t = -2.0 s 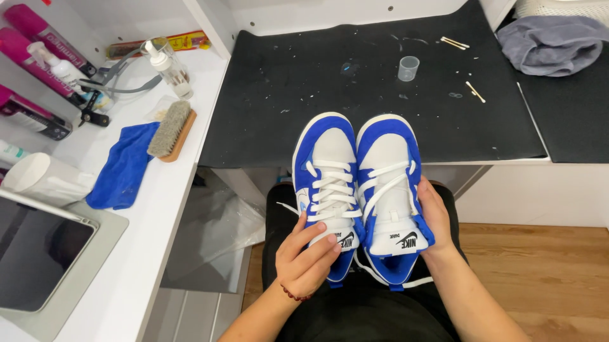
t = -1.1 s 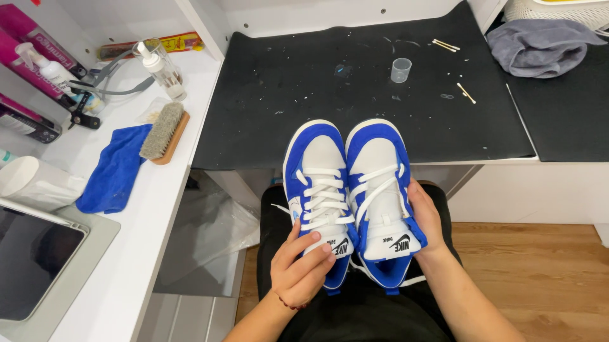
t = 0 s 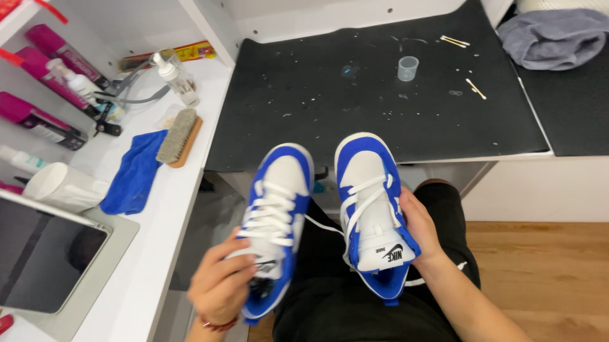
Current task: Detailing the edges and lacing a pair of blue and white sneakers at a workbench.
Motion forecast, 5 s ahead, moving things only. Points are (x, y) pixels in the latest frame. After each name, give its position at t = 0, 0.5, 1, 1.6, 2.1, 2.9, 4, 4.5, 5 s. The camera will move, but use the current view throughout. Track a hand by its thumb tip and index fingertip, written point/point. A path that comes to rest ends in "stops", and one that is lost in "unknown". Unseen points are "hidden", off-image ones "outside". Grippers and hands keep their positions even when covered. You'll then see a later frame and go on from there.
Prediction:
blue and white sneaker: (276, 223) hidden hidden hidden hidden (55, 329) stops
blue and white sneaker: (373, 214) (358, 211) (357, 211) (340, 237) (333, 245) (323, 216) hidden hidden hidden
white shoelace: (364, 199) (347, 197) (346, 197) (341, 238) (341, 241) (344, 229) (310, 168) (296, 166) (324, 176)
right hand: (403, 193)/(383, 182) (392, 192)/(373, 183) (389, 193)/(369, 188) (362, 233)/(365, 202) (357, 224)/(361, 216) (346, 245)/(345, 226) (449, 243)/(455, 266) (442, 245)/(440, 262) (478, 256)/(482, 271)

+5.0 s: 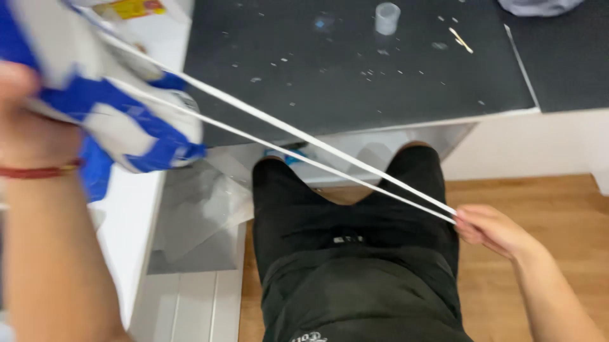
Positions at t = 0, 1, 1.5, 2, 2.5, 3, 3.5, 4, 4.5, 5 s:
blue and white sneaker: hidden (276, 203) (259, 193) (278, 204) (299, 209) (299, 211) (291, 207) (300, 217) (305, 216) (341, 202)
white shoelace: (295, 141) (346, 189) (347, 189) (347, 188) (348, 187) (344, 205) (319, 203) (318, 204) (321, 222) (339, 187)
right hand: (456, 210)/(460, 224) (384, 201)/(371, 190) unknown

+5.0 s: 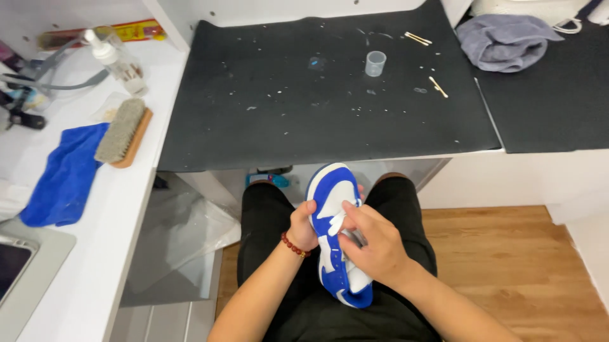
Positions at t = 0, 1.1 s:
left hand: (311, 204)/(350, 184) (295, 213)/(343, 190)
right hand: (341, 234)/(341, 207) (333, 242)/(331, 231)

